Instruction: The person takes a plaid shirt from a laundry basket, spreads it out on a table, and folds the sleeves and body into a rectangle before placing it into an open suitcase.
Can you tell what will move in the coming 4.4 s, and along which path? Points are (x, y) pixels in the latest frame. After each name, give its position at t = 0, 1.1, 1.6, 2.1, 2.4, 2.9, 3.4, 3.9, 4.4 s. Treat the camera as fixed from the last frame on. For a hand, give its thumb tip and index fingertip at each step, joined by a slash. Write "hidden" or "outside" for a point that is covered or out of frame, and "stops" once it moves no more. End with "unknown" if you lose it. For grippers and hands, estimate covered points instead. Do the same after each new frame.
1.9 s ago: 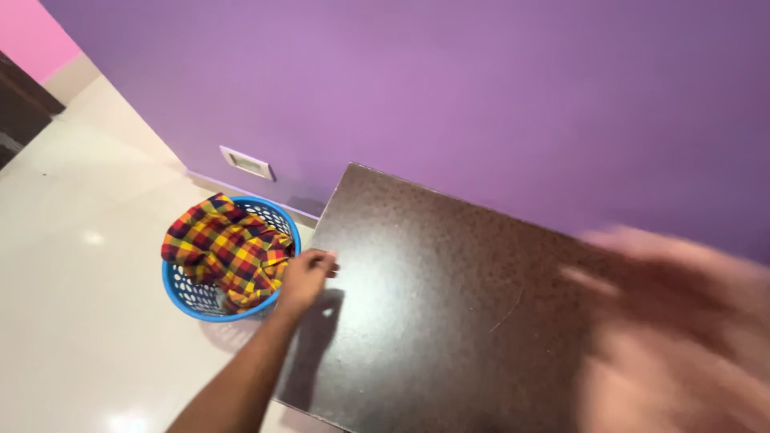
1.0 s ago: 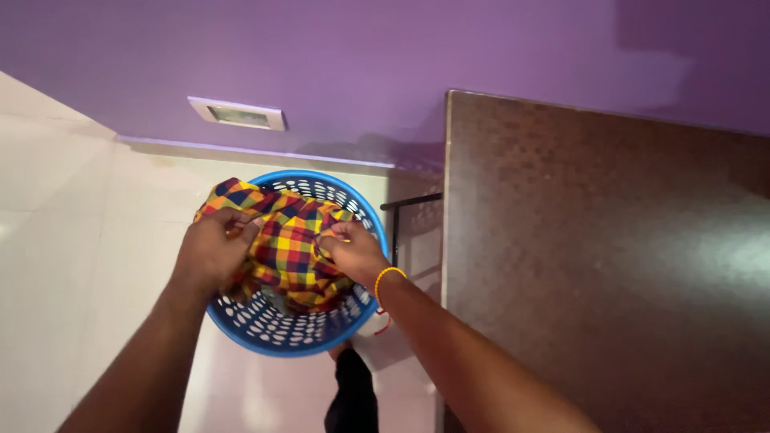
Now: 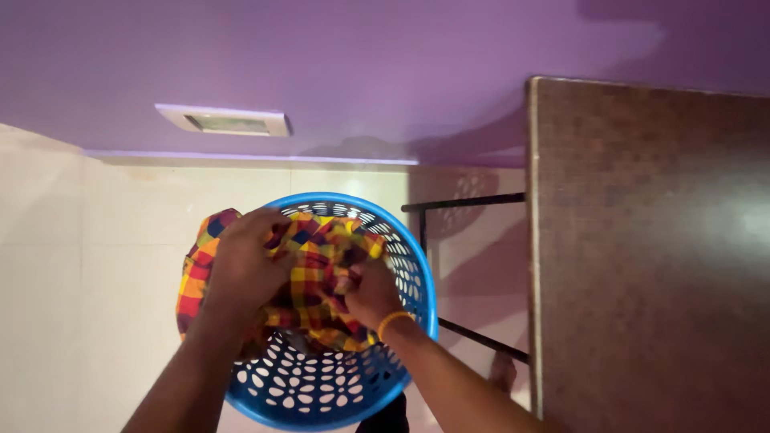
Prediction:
red and yellow plaid shirt: (307, 283) hidden outside outside outside (671, 271) (629, 264) (601, 274) (643, 282)

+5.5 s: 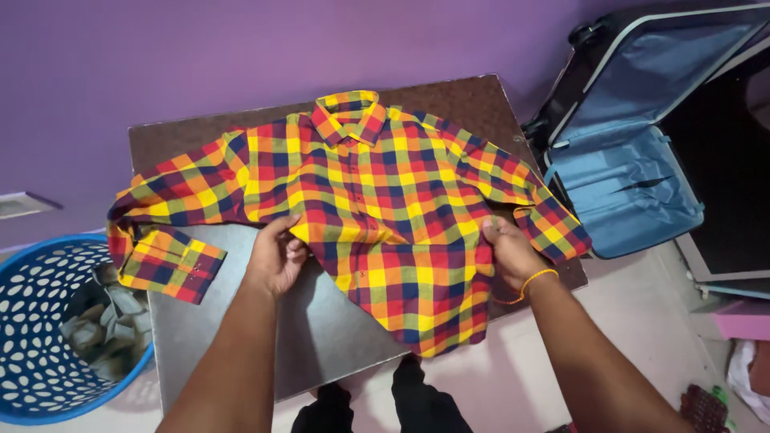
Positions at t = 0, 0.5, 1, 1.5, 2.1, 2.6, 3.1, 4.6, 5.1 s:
red and yellow plaid shirt: (373, 216) (378, 230) (381, 245) (379, 263) (374, 257) (366, 257) (356, 236) (383, 219) (479, 115)
left hand: (292, 215)/(295, 218) (281, 211)/(287, 202) (288, 287)/(253, 278) (287, 355)/(272, 350) (290, 367)/(269, 359) (320, 241)/(285, 212) (305, 189)/(261, 154) (346, 105)/(344, 108) (384, 33)/outside
right hand: (485, 220)/(471, 222) (499, 225)/(484, 218) (497, 270)/(489, 275) (498, 286)/(491, 283) (483, 294)/(489, 262) (418, 226)/(433, 189) (400, 182)/(421, 141) (375, 74)/(371, 75) outside

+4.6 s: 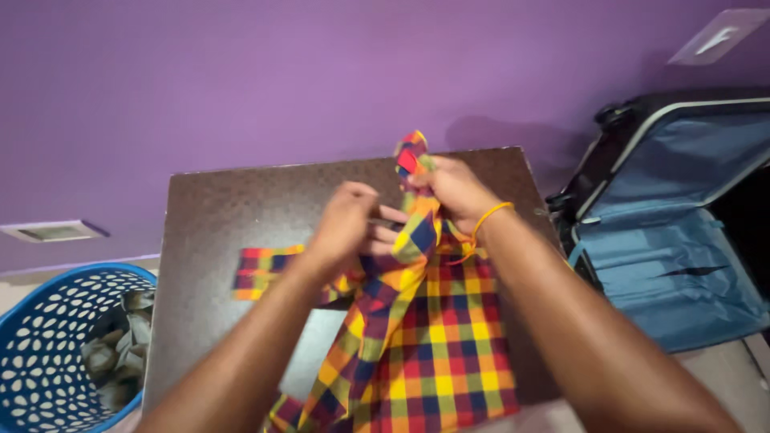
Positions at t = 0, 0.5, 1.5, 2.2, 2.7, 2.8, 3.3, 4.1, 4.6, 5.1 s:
red and yellow plaid shirt: (403, 313) (509, 252) (458, 255) (384, 280) (373, 292) (371, 293) (384, 272) (391, 312) (388, 299) (384, 301)
left hand: (376, 196)/(375, 192) (416, 159)/(411, 121) (282, 166)/(284, 193) (343, 265)/(318, 217) (336, 274)/(317, 216) (331, 275)/(315, 218) (304, 335)/(259, 341) (313, 374)/(302, 355) outside/(267, 411) (307, 331)/(262, 276)
right hand: (407, 170)/(403, 168) (658, 130)/(608, 72) (696, 178)/(665, 173) (443, 253)/(453, 213) (425, 291)/(449, 235) (432, 278)/(451, 235) (490, 337)/(522, 351) (555, 341)/(553, 335) (513, 359)/(525, 334) (463, 317)/(476, 250)

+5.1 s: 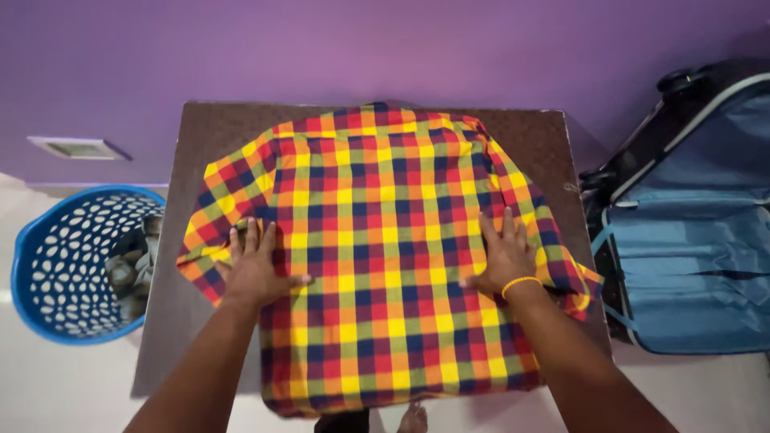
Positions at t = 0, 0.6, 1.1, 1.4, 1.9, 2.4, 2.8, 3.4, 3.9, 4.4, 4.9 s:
red and yellow plaid shirt: (385, 259) (389, 252) (395, 236) (383, 222) (372, 216) (367, 216) (374, 209) (373, 212) (369, 214) (373, 216) (379, 212)
left hand: (307, 280)/(267, 223) (304, 292)/(278, 221) (369, 214)/(346, 155) (432, 182)/(422, 121) (426, 193)/(430, 110) (425, 192)/(428, 105) (426, 193)/(414, 110) (426, 191)/(414, 109) (427, 193)/(415, 111) (425, 193)/(437, 117) (427, 191)/(437, 116)
right hand: (463, 282)/(485, 216) (470, 311)/(502, 232) (540, 203)/(558, 189) (504, 179)/(542, 168) (556, 155)/(551, 156) (583, 120)/(577, 123) (579, 145)/(586, 123) (632, 97)/(619, 111) (682, 165)/(673, 174) (701, 189)/(694, 174) (743, 139)/(730, 155)

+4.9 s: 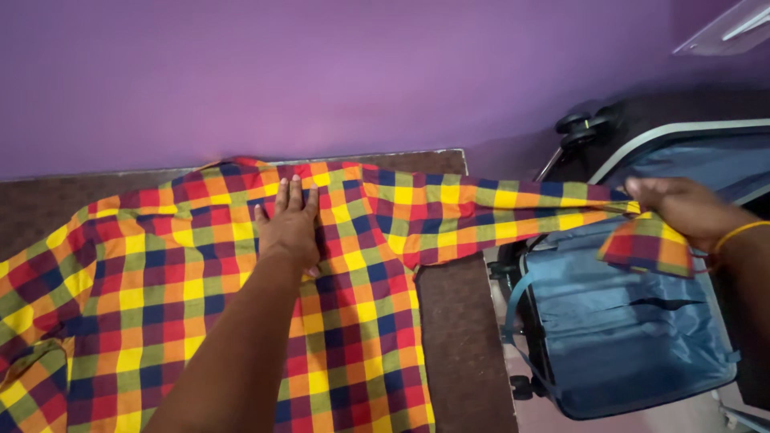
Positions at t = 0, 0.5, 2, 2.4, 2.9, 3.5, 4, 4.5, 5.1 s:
red and yellow plaid shirt: (253, 307) (253, 304) (284, 255) (247, 275) (250, 310) (225, 308) (220, 311) (225, 308) (229, 328)
left hand: (310, 274)/(315, 184) (312, 273)/(315, 182) (310, 266)/(313, 174) (307, 264)/(308, 176) (133, 101)/(226, 110) (77, 209)/(81, 192) (28, 223)/(40, 210) (177, 247)/(166, 226) (264, 305)/(274, 229)
right hand: (624, 191)/(616, 203) (628, 244)/(636, 232) (707, 191)/(707, 186) (680, 168)/(676, 166) (194, 117)/(198, 97) (338, 288)/(379, 215) (314, 252)/(347, 217) (323, 293)/(331, 246) (363, 317)/(367, 268)

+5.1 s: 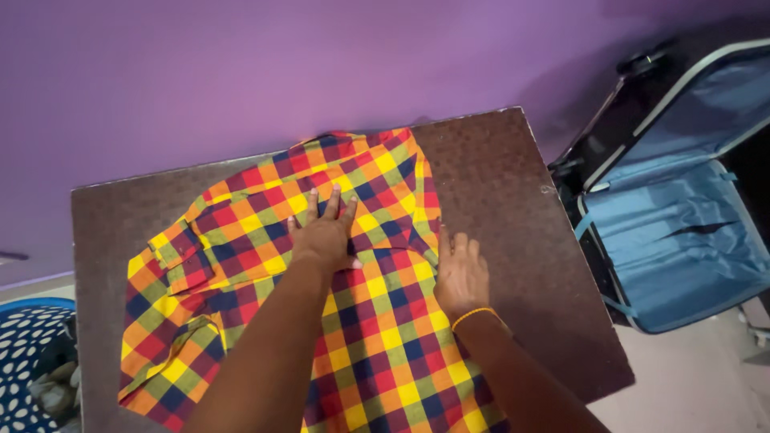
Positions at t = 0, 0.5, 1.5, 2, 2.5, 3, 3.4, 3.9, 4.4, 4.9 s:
red and yellow plaid shirt: (325, 295) (321, 294) (339, 306) (345, 328) (361, 351) (356, 346) (346, 344) (325, 332) (324, 324) (312, 316)
left hand: (354, 270)/(353, 198) (394, 193)/(365, 161) (411, 273)/(379, 226) (436, 336)/(410, 279) (489, 407)/(445, 338) (439, 318)/(413, 310) (434, 344)/(405, 319) (439, 327)/(412, 314) (420, 256)/(407, 260) (332, 267)/(317, 274)
right hand: (445, 274)/(444, 228) (455, 296)/(451, 266) (481, 325)/(489, 308) (509, 392)/(524, 345) (536, 420)/(543, 401) outside outside (473, 410)/(474, 385) (469, 401)/(453, 303) (471, 344)/(451, 294)

